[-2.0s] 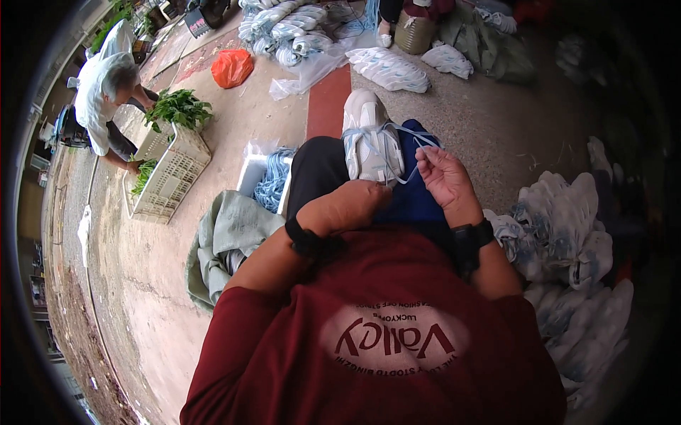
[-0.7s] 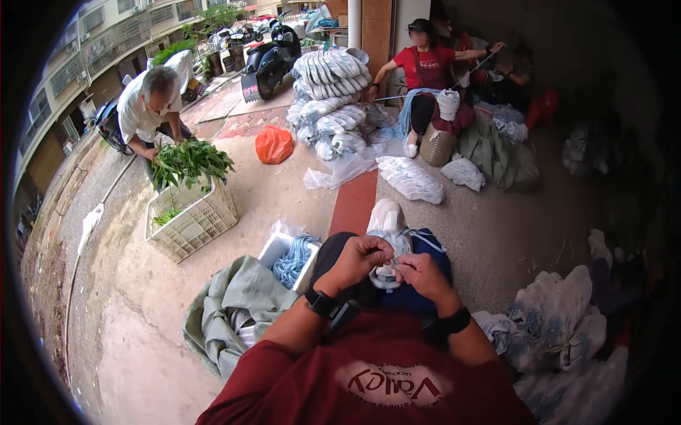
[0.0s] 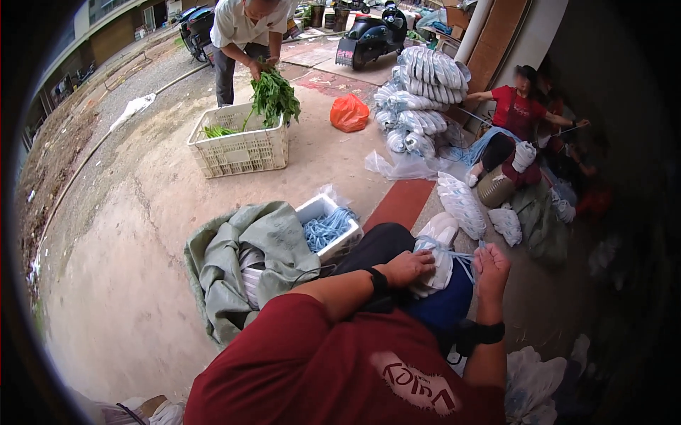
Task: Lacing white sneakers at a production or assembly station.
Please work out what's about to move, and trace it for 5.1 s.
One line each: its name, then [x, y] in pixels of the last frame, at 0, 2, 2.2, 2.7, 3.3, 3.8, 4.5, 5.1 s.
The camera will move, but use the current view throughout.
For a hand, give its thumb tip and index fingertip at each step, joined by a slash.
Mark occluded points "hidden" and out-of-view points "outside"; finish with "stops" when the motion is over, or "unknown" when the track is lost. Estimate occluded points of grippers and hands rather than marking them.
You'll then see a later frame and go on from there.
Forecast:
light blue shoelace: [449, 252] [426, 261] [425, 260] [429, 261] [425, 263] [413, 273] [410, 271] [416, 276]
left hand: [421, 279]/[434, 269] [440, 289]/[429, 288] [438, 287]/[429, 288] [440, 288]/[430, 288] [438, 297]/[427, 294] [435, 297]/[426, 295] [432, 295]/[425, 294] [452, 305]/[431, 308]
right hand: [482, 248]/[477, 254] [446, 251]/[447, 253] [445, 250]/[445, 251] [457, 249]/[455, 252] [460, 251]/[457, 254] [433, 240]/[423, 235] [434, 232]/[434, 234] [430, 228]/[428, 228]

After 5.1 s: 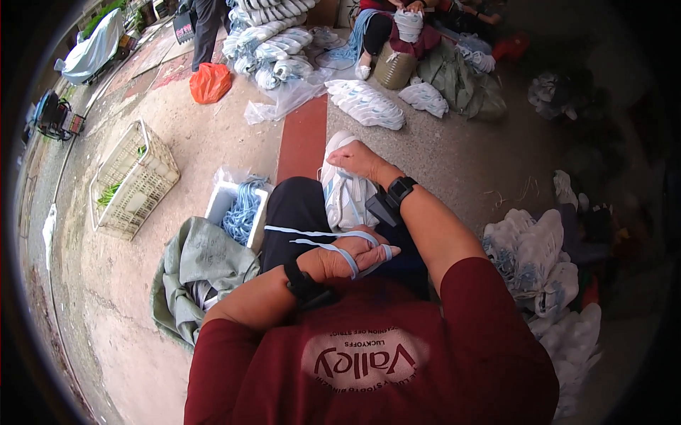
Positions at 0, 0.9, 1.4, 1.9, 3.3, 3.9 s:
light blue shoelace: [340, 228] [343, 250] [345, 244] [346, 243] [347, 258] [334, 256]
left hand: [396, 251]/[375, 262] [402, 269]/[377, 276] [390, 255]/[375, 260] [398, 261]/[380, 264] [409, 283]/[398, 274] [365, 277]/[348, 284]
right hand: [330, 161]/[329, 161] [347, 185]/[349, 185] [356, 176]/[354, 174] [352, 177]/[348, 175] [370, 182]/[368, 176] [365, 179]/[363, 179]

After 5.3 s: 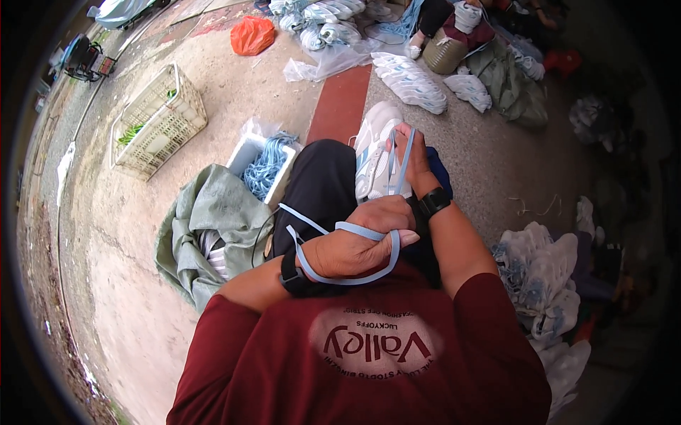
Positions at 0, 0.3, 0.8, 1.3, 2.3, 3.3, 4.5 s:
light blue shoelace: [375, 212] [377, 190] [381, 153] stops
left hand: [414, 236]/[397, 241] [373, 226]/[355, 236] [197, 219]/[207, 228] [376, 177]/[379, 150] [294, 155]/[295, 155] [171, 243]/[169, 251] [364, 150]/[362, 154]
right hand: [395, 132]/[389, 141] [411, 156]/[412, 160] [479, 239]/[478, 241] [386, 174]/[398, 152] [463, 186]/[464, 184] [539, 263]/[541, 267] [401, 153]/[407, 155]

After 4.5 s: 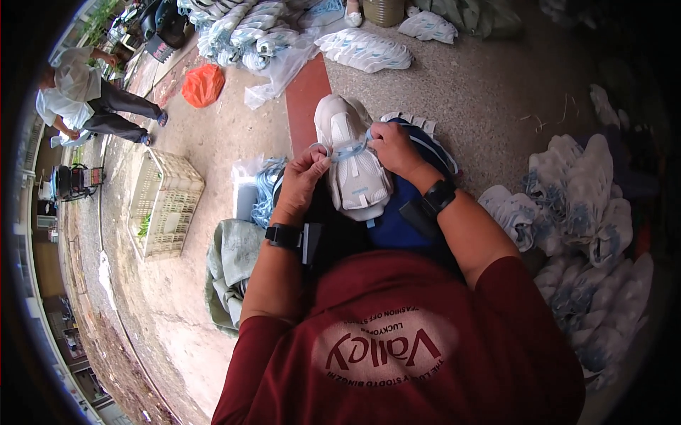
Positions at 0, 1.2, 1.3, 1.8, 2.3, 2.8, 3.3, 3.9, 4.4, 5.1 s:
light blue shoelace: [350, 150] [360, 141] [361, 140] [351, 155] [339, 162] [350, 159] [339, 144] stops
left hand: [327, 159]/[328, 164] [364, 157]/[359, 158] [365, 155]/[359, 157] [372, 192]/[371, 189] [297, 186]/[302, 188] [353, 163]/[351, 169] [332, 143]/[328, 146] [334, 150]/[333, 154] [340, 151]/[334, 152] [339, 160]/[335, 158]
right hand: [370, 140]/[377, 139] [374, 150]/[374, 147] [374, 149]/[373, 147] [378, 151]/[375, 146] [357, 165]/[360, 165] [361, 163]/[352, 151] [355, 166]/[347, 150] [353, 167]/[349, 154] [356, 154]/[348, 150] [345, 158]/[347, 152]

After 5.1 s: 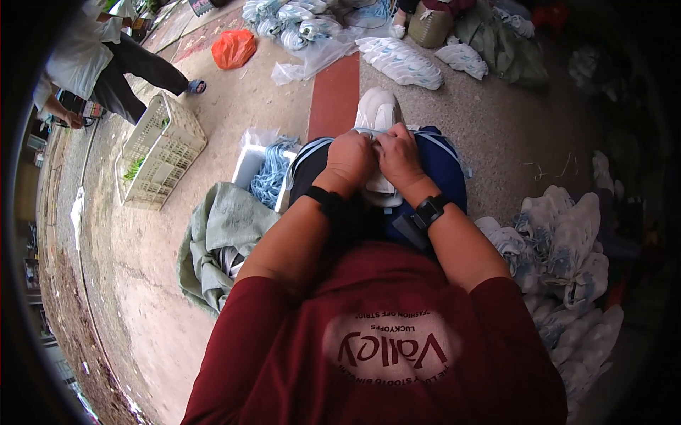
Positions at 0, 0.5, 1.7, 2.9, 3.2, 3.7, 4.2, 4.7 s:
light blue shoelace: [373, 135] [373, 136] [384, 145] [386, 144] [388, 147] [390, 146] [395, 145] [387, 147]
left hand: [369, 148]/[365, 145] [363, 151]/[359, 149] [215, 210]/[216, 209] [349, 132]/[347, 132] [361, 134]/[365, 142] [356, 143]/[355, 151] [376, 155]/[360, 155] [309, 202]/[296, 203]
right hand: [376, 147]/[378, 142] [392, 148]/[390, 146] [528, 205]/[529, 205] [414, 151]/[413, 152] [412, 149]/[415, 158] [425, 142]/[430, 148] [497, 171]/[505, 170] [491, 170]/[497, 168]

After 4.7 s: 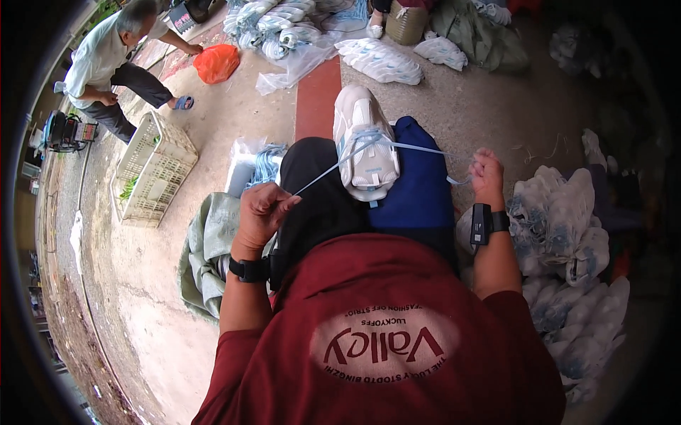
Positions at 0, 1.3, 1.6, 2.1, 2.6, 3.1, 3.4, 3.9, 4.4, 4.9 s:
left hand: [296, 199]/[283, 202] [301, 210]/[296, 207] [288, 192]/[286, 192] [263, 158]/[258, 161] [267, 168]/[264, 167] [223, 224]/[221, 226] [185, 272]/[184, 272] [215, 260]/[212, 262] [341, 153]/[337, 156] [341, 150]/[334, 154]
right hand: [475, 154]/[480, 151] [392, 142]/[380, 134] [398, 149]/[392, 138] [402, 139]/[407, 141] [414, 146]/[412, 146] [503, 177]/[502, 176] [559, 221]/[558, 223] [518, 223]/[519, 226] [396, 136]/[405, 138] [378, 140]/[389, 142]

